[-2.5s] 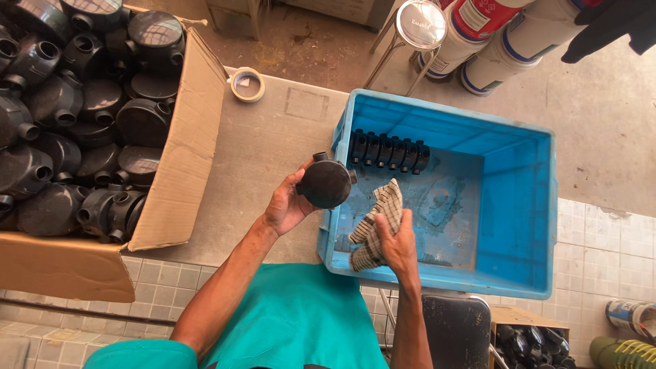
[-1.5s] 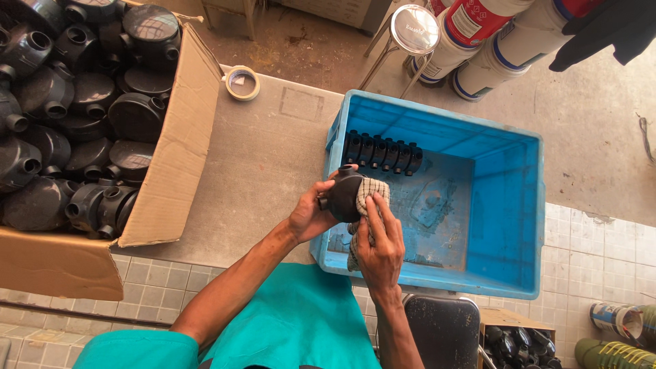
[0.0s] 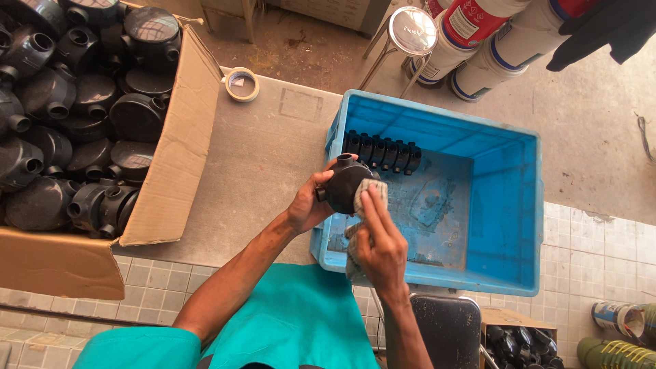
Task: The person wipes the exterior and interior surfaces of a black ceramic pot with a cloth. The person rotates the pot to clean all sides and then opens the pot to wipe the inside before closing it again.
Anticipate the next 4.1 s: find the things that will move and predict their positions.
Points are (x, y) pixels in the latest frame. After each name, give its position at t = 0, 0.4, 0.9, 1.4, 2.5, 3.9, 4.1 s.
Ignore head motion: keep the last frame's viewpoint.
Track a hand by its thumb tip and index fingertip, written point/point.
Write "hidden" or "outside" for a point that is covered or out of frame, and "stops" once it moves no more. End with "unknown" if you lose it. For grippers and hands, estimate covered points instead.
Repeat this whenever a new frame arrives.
checkered cloth: (366, 212) (349, 212) (344, 211) (342, 204) (358, 206) (359, 212) (356, 215)
left hand: (332, 175)/(356, 158) (327, 171)/(347, 155) (323, 169)/(345, 155) (329, 176)/(346, 155) (343, 191)/(354, 162) (321, 165)/(349, 159) (318, 167)/(347, 159)
right hand: (367, 225)/(360, 198) (349, 235)/(338, 210) (346, 239)/(334, 214) (341, 229)/(326, 203) (360, 212)/(357, 181) (356, 219)/(354, 202) (355, 226)/(350, 208)

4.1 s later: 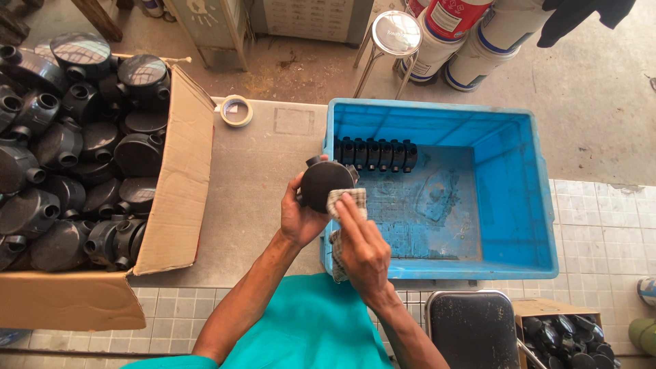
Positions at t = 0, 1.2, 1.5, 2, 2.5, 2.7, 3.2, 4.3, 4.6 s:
black round pot body with spouts: (327, 183) (327, 194) (330, 197) (339, 194) (339, 191) (332, 192) (341, 186) (328, 174) (330, 177)
black round lid: (326, 187) (323, 201) (328, 206) (339, 202) (338, 197) (332, 203) (342, 193) (327, 176) (330, 179)
checkered cloth: (343, 215) (341, 219) (344, 220) (335, 215) (337, 220) (349, 207) (330, 210) (336, 217) (351, 208)
left hand: (302, 174)/(329, 163) (306, 188)/(332, 175) (312, 192)/(340, 180) (316, 191)/(345, 177) (316, 186)/(345, 172) (319, 191)/(347, 173) (315, 184)/(344, 171) (303, 166)/(331, 152) (307, 167)/(334, 154)
right hand: (344, 226)/(336, 209) (339, 228)/(342, 208) (343, 231)/(345, 209) (334, 228)/(331, 207) (334, 238)/(335, 216) (345, 219)/(338, 201) (330, 225)/(319, 209) (336, 227)/(328, 212) (330, 223)/(343, 198)

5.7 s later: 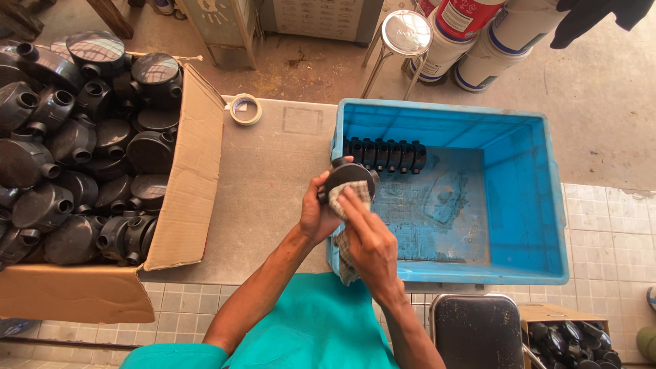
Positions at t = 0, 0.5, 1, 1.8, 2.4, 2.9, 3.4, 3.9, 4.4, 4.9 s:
black round pot body with spouts: (348, 182) (349, 185) (346, 180) (338, 194) (350, 187) (347, 182) (350, 187) (352, 196) (352, 194) (339, 182)
black round lid: (350, 186) (354, 189) (347, 183) (339, 199) (352, 192) (347, 185) (352, 190) (356, 199) (357, 198) (338, 183)
checkered cloth: (346, 211) (348, 205) (342, 213) (359, 215) (347, 217) (339, 222) (360, 212) (366, 212) (365, 213) (361, 225)
left hand: (328, 178)/(349, 163) (334, 183)/(353, 164) (322, 171)/(352, 161) (319, 182)/(349, 169) (332, 186)/(358, 168) (322, 170)/(353, 162) (333, 177)/(359, 165) (338, 185)/(363, 172) (339, 186)/(362, 172) (320, 171)/(350, 160)
right hand: (347, 221)/(336, 203) (347, 213)/(340, 194) (342, 226)/(332, 209) (362, 216)/(356, 196) (344, 228)/(335, 210) (338, 236)/(328, 218) (360, 219)/(352, 201) (367, 215)/(362, 195) (364, 219)/(357, 199) (365, 229)/(360, 210)

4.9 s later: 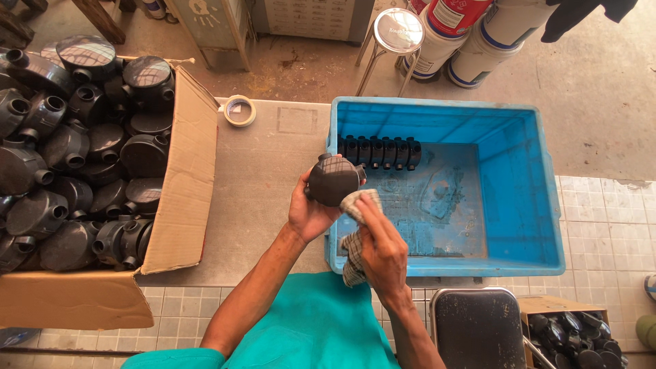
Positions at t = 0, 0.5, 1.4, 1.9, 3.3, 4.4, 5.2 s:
black round pot body with spouts: (334, 179) (334, 178) (326, 184) (339, 196) (350, 193) (353, 202) (337, 216)
black round lid: (333, 180) (333, 177) (326, 186) (341, 198) (351, 190) (351, 196) (343, 171)
checkered cloth: (357, 221) (362, 239) (334, 223) (381, 220) stops
left hand: (315, 169)/(344, 158) (311, 169)/(343, 170) (305, 163)/(332, 164) (322, 182)/(348, 187) (331, 175)/(345, 180) (354, 220)/(362, 181) (358, 154)/(371, 157)
right hand: (361, 225)/(356, 206) (385, 219)/(384, 201) (313, 253)/(314, 234) (333, 227)/(353, 182) (340, 225)/(373, 171) (340, 225)/(365, 179) (336, 252)/(348, 194)

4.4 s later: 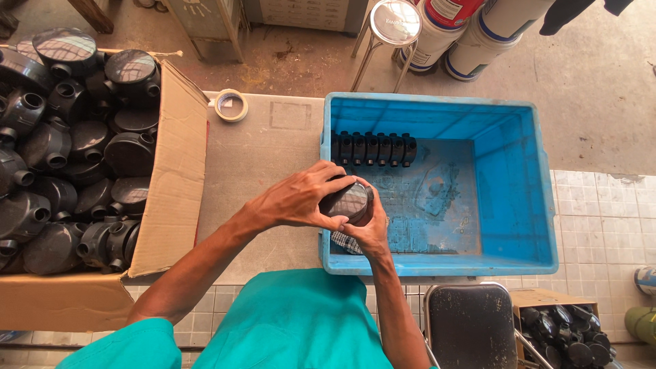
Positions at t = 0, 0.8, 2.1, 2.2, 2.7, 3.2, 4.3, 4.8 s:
black round pot body with spouts: (346, 206) (330, 221) (328, 231) (329, 229) (346, 223) (333, 211) (325, 205) (318, 208)
black round lid: (344, 201) (335, 177) (326, 174) (327, 172) (339, 176) (330, 166) (341, 166) (336, 176)
left hand: (347, 226)/(355, 186) (350, 161)/(364, 163) (317, 143)/(347, 159) (316, 139)/(353, 157) (319, 187)/(360, 181) (326, 177)/(340, 173) (322, 195)/(321, 159) (314, 194)/(317, 163)
right hand: (332, 230)/(359, 182) (329, 258)/(341, 197) (338, 272)/(335, 203) (335, 268)/(334, 205) (376, 239)/(348, 205) (374, 210)/(337, 206) (366, 198)/(348, 197) (349, 213)/(350, 210)

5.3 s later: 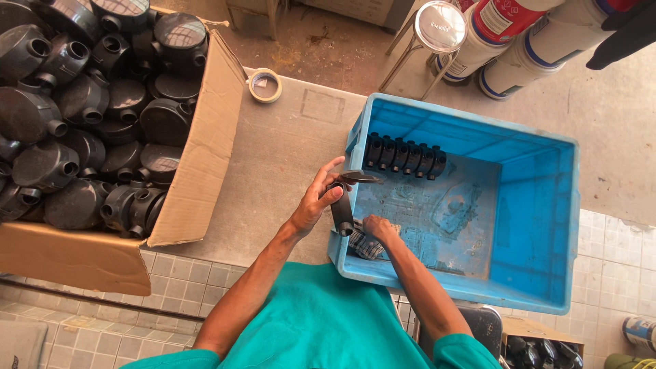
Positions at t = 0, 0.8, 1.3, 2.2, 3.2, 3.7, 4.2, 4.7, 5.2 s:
black round pot body with spouts: (341, 209) (365, 207) (374, 205) (370, 206) (373, 206) (370, 204) (374, 194) stops
black round lid: (359, 178) (389, 180) (396, 177) (393, 180) (397, 183) (390, 182) (396, 173) stops
checkered cloth: (369, 241) (393, 225) (408, 226) (414, 236) (415, 219) (417, 214) (418, 207) (424, 201) (423, 196)
left hand: (340, 193)/(342, 163) (371, 192)/(376, 165) (386, 200)/(386, 161) (377, 189)/(384, 162) (387, 185)/(393, 174) (384, 180)/(392, 172) (388, 171)/(396, 164) stops
right hand: (365, 233)/(366, 237) (380, 228)/(388, 206) (382, 231)/(395, 213) (400, 241)/(411, 228) (384, 241)/(383, 220) (389, 242)/(381, 223) (397, 229)/(386, 213) (399, 223)/(388, 210) (400, 219)/(387, 207)

